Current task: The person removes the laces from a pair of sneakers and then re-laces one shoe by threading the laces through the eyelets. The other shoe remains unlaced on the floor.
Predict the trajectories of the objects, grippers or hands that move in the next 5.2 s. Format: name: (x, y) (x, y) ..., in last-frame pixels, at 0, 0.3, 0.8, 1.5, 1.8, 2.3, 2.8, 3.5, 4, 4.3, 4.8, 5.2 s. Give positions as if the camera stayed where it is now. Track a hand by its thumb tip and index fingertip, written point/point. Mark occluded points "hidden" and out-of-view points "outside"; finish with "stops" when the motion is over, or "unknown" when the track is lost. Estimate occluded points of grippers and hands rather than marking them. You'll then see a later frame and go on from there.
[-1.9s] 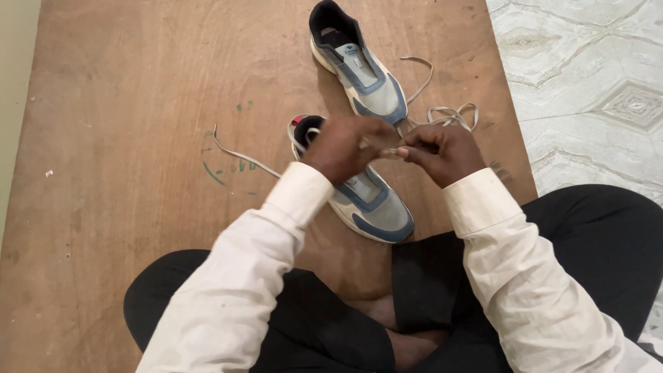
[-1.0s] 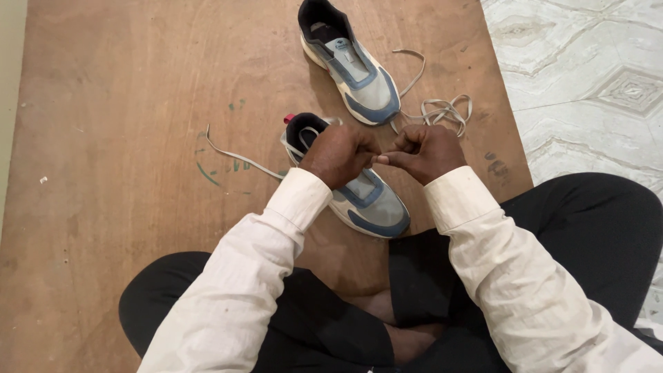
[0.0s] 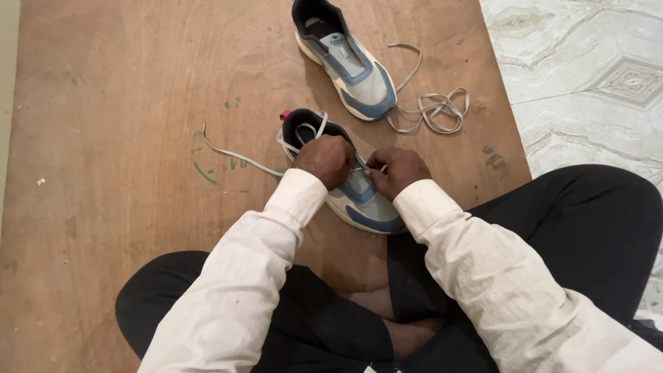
grey and blue sneaker with red heel tab: (350, 180) (354, 185) (355, 187) (357, 182) (354, 183) (351, 171) (349, 169) (347, 164) stops
grey flat shoelace: (359, 170) (369, 166) (372, 169) (373, 168) (372, 168) (377, 153) (367, 149) (377, 145) stops
left hand: (348, 167)/(352, 166) (364, 168)/(363, 168) (362, 171)/(362, 167) (364, 167)/(364, 166) (373, 159)/(357, 162) (359, 147)/(352, 154) (358, 144)/(352, 155) (355, 130)/(340, 141) (349, 155)/(345, 138) (344, 164)/(346, 140) (342, 165)/(345, 142) (344, 161)/(343, 136)
right hand: (370, 173)/(371, 163) (374, 167)/(373, 160) (376, 165)/(375, 160) (382, 168)/(380, 164) (379, 168)/(379, 163) (453, 133)/(459, 126) (381, 153)/(373, 150) (428, 119)/(424, 132) (380, 146)/(378, 138) (404, 125)/(402, 117) (383, 146)/(377, 138) (432, 124)/(436, 122)

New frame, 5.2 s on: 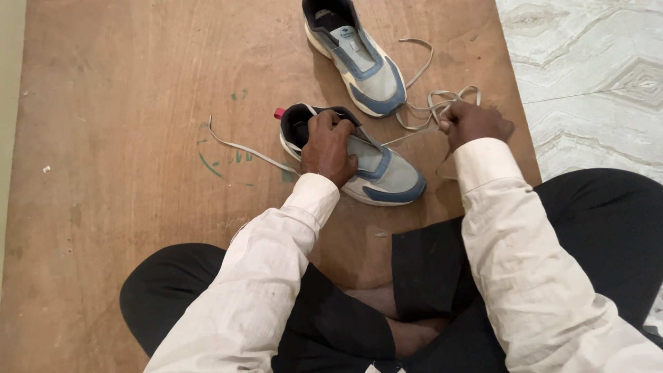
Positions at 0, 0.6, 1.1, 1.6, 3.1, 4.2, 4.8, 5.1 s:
grey and blue sneaker with red heel tab: (356, 160) (356, 161) (352, 157) (351, 157) (354, 154) (331, 145) (343, 146) (347, 147)
grey flat shoelace: (390, 143) (381, 144) (381, 145) (379, 142) (389, 151) (375, 134) (376, 133) (381, 133)
left hand: (353, 158)/(353, 132) (354, 153)/(320, 93) (311, 106)/(306, 94) (295, 102)/(301, 102) (324, 167)/(334, 111) (289, 151)/(319, 87) (299, 154)/(321, 87) (317, 157)/(318, 103)
right hand: (443, 122)/(447, 120) (383, 142)/(389, 139) (401, 145)/(407, 138) (397, 148)/(405, 141) (403, 147)/(406, 149) (377, 137)/(376, 117) (439, 113)/(436, 115) (414, 131)/(417, 122)

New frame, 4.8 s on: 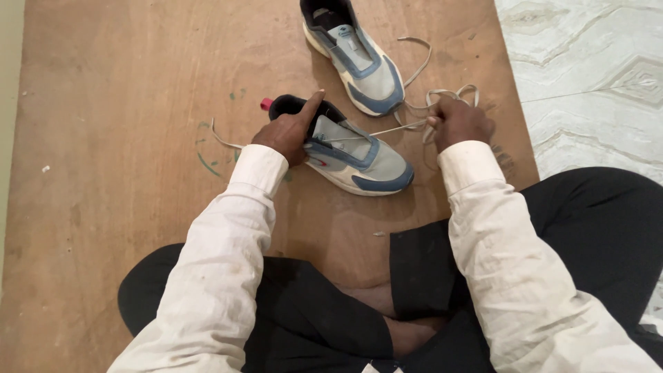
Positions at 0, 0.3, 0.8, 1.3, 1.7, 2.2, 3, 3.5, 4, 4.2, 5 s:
grey and blue sneaker with red heel tab: (342, 147) (346, 148) (347, 151) (351, 152) stops
grey flat shoelace: (375, 134) (379, 134) (365, 139) (370, 136) (369, 138) (377, 146) (371, 145) (377, 148) (368, 153) (366, 151) (367, 157)
left hand: (298, 156)/(320, 88) (316, 158)/(316, 105) (347, 150)/(345, 138) (364, 138)/(359, 137) (363, 139)/(357, 143) (361, 145)/(354, 146) (362, 147)/(364, 148) (364, 147)/(359, 150) (320, 134)/(325, 136) (281, 135)/(280, 133) (308, 150)/(303, 143)
right hand: (437, 114)/(435, 115) (412, 132)/(416, 123) (382, 138)/(376, 132) (382, 144)/(378, 134) (381, 133)/(381, 131) (380, 135)/(389, 144) (379, 147)/(384, 141) (382, 140)/(391, 150) (378, 149)/(387, 150) stops

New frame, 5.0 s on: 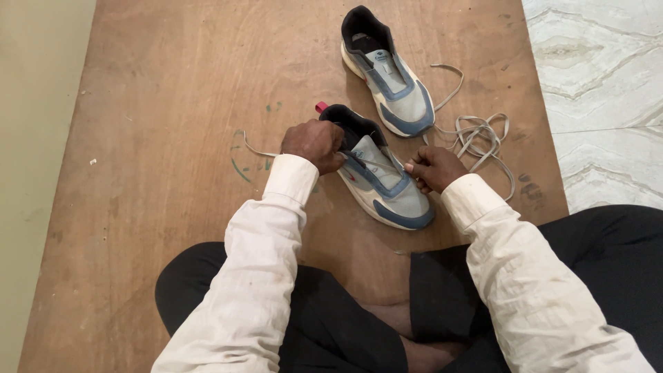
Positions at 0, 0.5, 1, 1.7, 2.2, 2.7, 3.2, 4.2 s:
grey flat shoelace: (392, 171) (387, 170) (392, 172) (393, 177) (394, 174) (385, 170) (386, 171) (407, 164)
left hand: (335, 159)/(331, 152) (326, 119)/(323, 109) (266, 66)/(272, 58) (214, 33)/(230, 25) (232, 27)/(203, 24) (362, 128)/(365, 115) (343, 160)/(346, 156) (341, 159)/(328, 156)
right hand: (406, 166)/(411, 170) (406, 166)/(412, 172) (411, 170)/(415, 173) (412, 171)/(418, 176) (411, 172)/(417, 177) (399, 168)/(407, 172) (405, 165)/(407, 172) (434, 160)/(440, 161)

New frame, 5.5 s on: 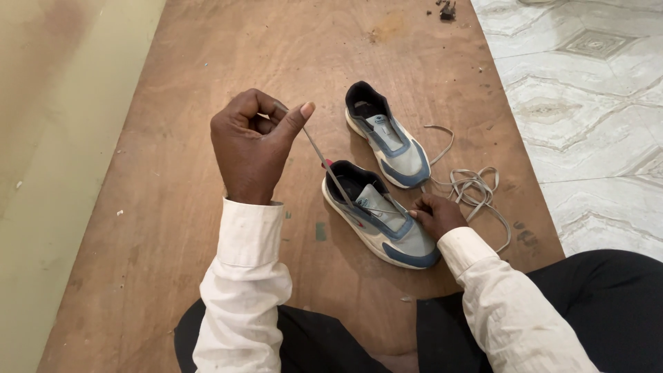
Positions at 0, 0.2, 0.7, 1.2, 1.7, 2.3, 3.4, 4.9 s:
grey flat shoelace: (396, 212) (396, 214) (394, 211) (400, 212) (395, 212) (418, 260) (383, 221) (365, 231)
left hand: (310, 107)/(287, 124) (309, 107)/(285, 119) (373, 198)/(375, 192) (389, 209)/(387, 207) (388, 209)/(389, 209) (388, 204)/(386, 202) (372, 226)/(367, 222) (351, 236)/(350, 233)
right hand: (412, 215)/(416, 209) (410, 215)/(415, 209) (402, 211)/(408, 206) (402, 211)/(410, 208) (398, 221)/(395, 216) (358, 277)/(355, 268) (401, 217)/(393, 212) (377, 227)/(372, 218)

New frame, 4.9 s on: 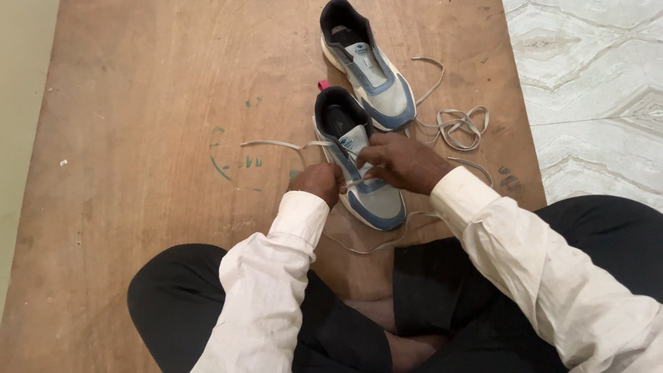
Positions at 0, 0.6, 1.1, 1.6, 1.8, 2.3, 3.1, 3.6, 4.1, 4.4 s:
grey flat shoelace: (355, 182) (365, 173) (358, 181) (370, 155) (359, 174) (356, 177) (365, 171) (362, 175) (365, 172) (374, 159)
left hand: (339, 188)/(338, 184) (343, 182)/(338, 182) (353, 182)/(350, 180) (342, 173)/(339, 174) (355, 176)/(352, 177) (357, 179)/(351, 178) (355, 173)/(351, 176) (352, 174)/(354, 177) (350, 173)/(349, 177) (348, 170)/(347, 173)
right hand: (369, 178)/(364, 168) (390, 163)/(391, 151) (366, 185)/(365, 176) (396, 145)/(395, 133) (366, 175)/(366, 164) (363, 179)/(365, 173) (377, 167)/(383, 160) (371, 175)/(372, 169) (373, 170)/(375, 161) (394, 153)/(398, 142)

